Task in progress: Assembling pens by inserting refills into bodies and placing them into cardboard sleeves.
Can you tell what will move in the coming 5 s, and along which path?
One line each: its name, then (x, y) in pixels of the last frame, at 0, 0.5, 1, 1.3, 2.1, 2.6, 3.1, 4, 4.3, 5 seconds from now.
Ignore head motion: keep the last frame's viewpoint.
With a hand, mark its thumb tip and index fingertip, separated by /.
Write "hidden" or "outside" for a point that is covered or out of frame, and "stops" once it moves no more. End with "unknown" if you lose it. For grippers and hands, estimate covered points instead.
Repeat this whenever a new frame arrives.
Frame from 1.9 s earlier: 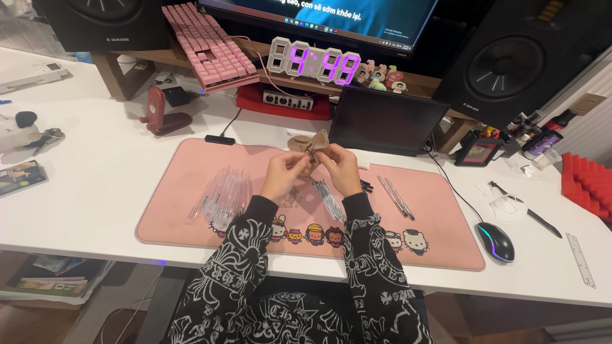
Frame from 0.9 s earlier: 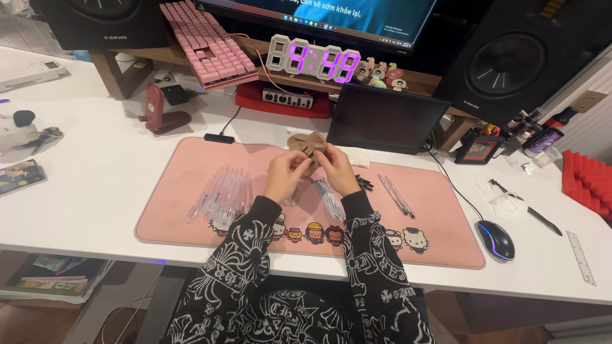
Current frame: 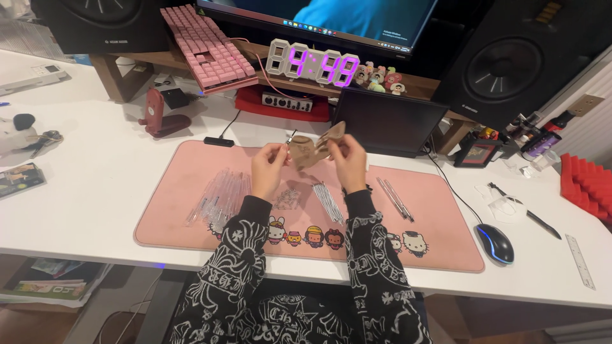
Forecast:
small black pen end piece: (291, 137) (289, 138) (308, 154) (330, 144) (337, 144) (338, 154) (337, 155) (327, 157) (325, 156) (320, 146)
clear pen with refill: hidden hidden hidden (267, 163) (305, 159) (313, 180) (317, 181) (313, 181) (312, 180) (308, 173)
left hand: (285, 147)/(288, 147) (283, 147)/(287, 148) (301, 162)/(296, 158) (278, 175)/(268, 168) (305, 165)/(304, 162) (316, 180)/(316, 175) (318, 186)/(320, 181) (318, 177)/(318, 172) (317, 177)/(317, 171) (313, 170)/(312, 163)
right hand: (328, 143)/(329, 138) (306, 143)/(309, 129) (311, 145)/(308, 151) (333, 146)/(327, 148) (344, 145)/(341, 140) (346, 143)/(344, 139) (346, 142)/(345, 138) (329, 148)/(326, 144) (328, 148)/(324, 145) (313, 160)/(325, 133)

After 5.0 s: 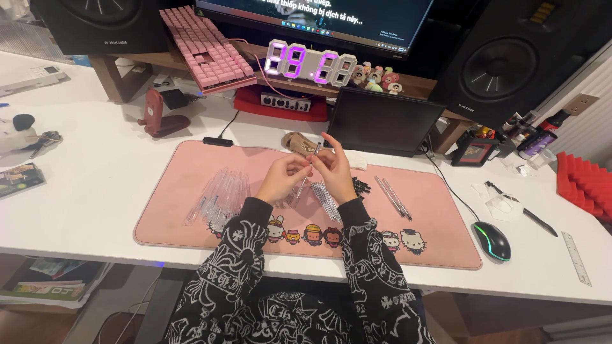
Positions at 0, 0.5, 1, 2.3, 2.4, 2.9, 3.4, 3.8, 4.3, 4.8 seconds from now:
clear pen with refill: (307, 172) (307, 173) (301, 147) (293, 154) (292, 155) (303, 169) (309, 152) (295, 143) (297, 169) (307, 173)
left hand: (311, 168)/(310, 162) (313, 168)/(312, 162) (291, 149)/(289, 143) (286, 146)/(293, 145) (287, 146)/(295, 146) (308, 159)/(306, 179) (283, 141)/(301, 151) (292, 148)/(296, 145) (301, 154)/(317, 169) (311, 161)/(322, 176)
right hand: (312, 159)/(323, 132) (313, 158)/(324, 132) (332, 147)/(325, 145) (314, 156)/(296, 153) (311, 158)/(294, 151) (318, 156)/(313, 153) (337, 146)/(333, 143) (319, 156)/(316, 152) (317, 155)/(307, 151) (319, 155)/(311, 154)

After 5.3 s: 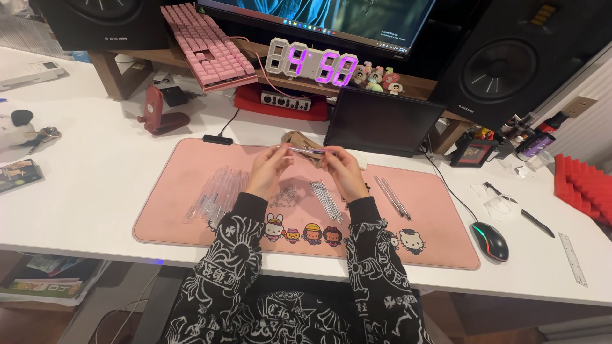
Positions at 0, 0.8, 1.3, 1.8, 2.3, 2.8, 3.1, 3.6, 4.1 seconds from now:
clear pen with refill: (298, 149) (291, 154) (298, 154) (294, 154) (312, 167) (327, 155) (351, 150) (383, 189) (393, 190)
left hand: (285, 147)/(289, 144) (278, 143)/(286, 147) (284, 144)/(292, 148) (290, 147)/(300, 151) (309, 162)/(314, 176) (303, 161)/(310, 158) (317, 174)/(324, 169) (306, 176)/(310, 173) (281, 170)/(284, 167)
right hand: (326, 152)/(321, 147) (316, 159)/(302, 150) (332, 149)/(307, 152) (328, 149)/(306, 147) (321, 152)/(313, 153) (341, 146)/(334, 144) (352, 142)/(344, 137) (377, 193)/(380, 182) (390, 194)/(395, 180)

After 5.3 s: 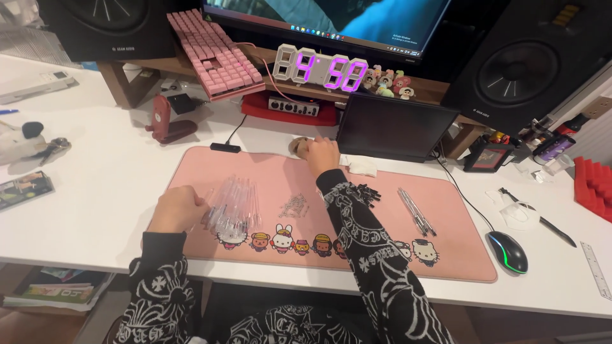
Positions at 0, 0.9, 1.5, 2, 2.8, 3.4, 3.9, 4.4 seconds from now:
stained brown paper napkin: (305, 148) (316, 153) (314, 155) (315, 155) (320, 156) (315, 156) (316, 156) (322, 159)
empty clear pen barrel: (203, 207) (290, 136) (314, 151) (320, 154) (331, 164) (329, 159) (328, 156) (334, 170)
left hand: (205, 205)/(200, 209) (286, 142)/(288, 137) (311, 159)/(311, 156) (317, 165)/(317, 162) (325, 176)/(323, 174) (327, 173)/(322, 172) (328, 173)/(320, 172) (336, 179)/(330, 177)
right hand: (308, 153)/(310, 151) (332, 150)/(332, 144) (324, 153)/(316, 154) (323, 155)/(318, 152) (339, 150)/(333, 153) (332, 152)/(327, 159) (328, 156)/(320, 158) (346, 150)/(337, 151)

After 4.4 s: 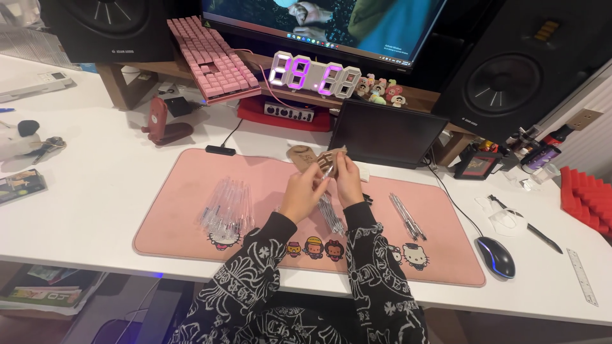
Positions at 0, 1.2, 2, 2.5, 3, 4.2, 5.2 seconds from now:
empty clear pen barrel: (327, 172) (328, 175) (325, 160) (331, 177) (324, 167) (322, 164) (309, 161)
left hand: (329, 180)/(323, 179) (329, 182)/(324, 180) (322, 174)/(318, 175) (331, 187)/(325, 187) (318, 174)/(317, 171) (312, 167)/(314, 161) (310, 162)/(308, 157)
right hand: (340, 153)/(331, 154) (346, 151)/(338, 150) (327, 157)/(322, 157) (350, 150)/(343, 148) (354, 150)/(350, 146) (351, 151)/(348, 147) (342, 150)/(338, 147)

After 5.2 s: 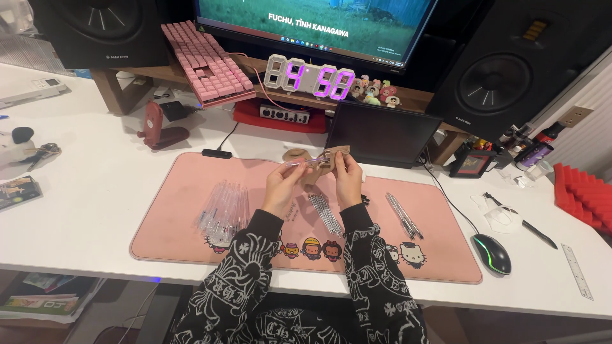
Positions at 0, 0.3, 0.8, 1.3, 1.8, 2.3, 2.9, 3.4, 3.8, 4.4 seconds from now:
stained brown paper napkin: (317, 164) (316, 165) (306, 158) (313, 160) stops
empty clear pen barrel: (304, 162) (288, 158) (310, 167) (315, 177) stops
left hand: (305, 164)/(303, 158) (282, 152)/(287, 154) (315, 173)/(314, 175) (315, 177)/(316, 181) (316, 177)/(318, 181) (317, 179)/(317, 182) (320, 182)/(318, 184) (318, 180)/(317, 181) (314, 180)/(310, 177) (318, 179)/(311, 185)
right hand: (337, 150)/(332, 148) (336, 149)/(330, 149) (316, 161)/(312, 163) (333, 152)/(327, 153) (332, 153)/(330, 156) (329, 154)/(328, 156) (332, 154)/(329, 155) (331, 154)/(328, 158) (319, 157)/(313, 156) (332, 155)/(323, 165)

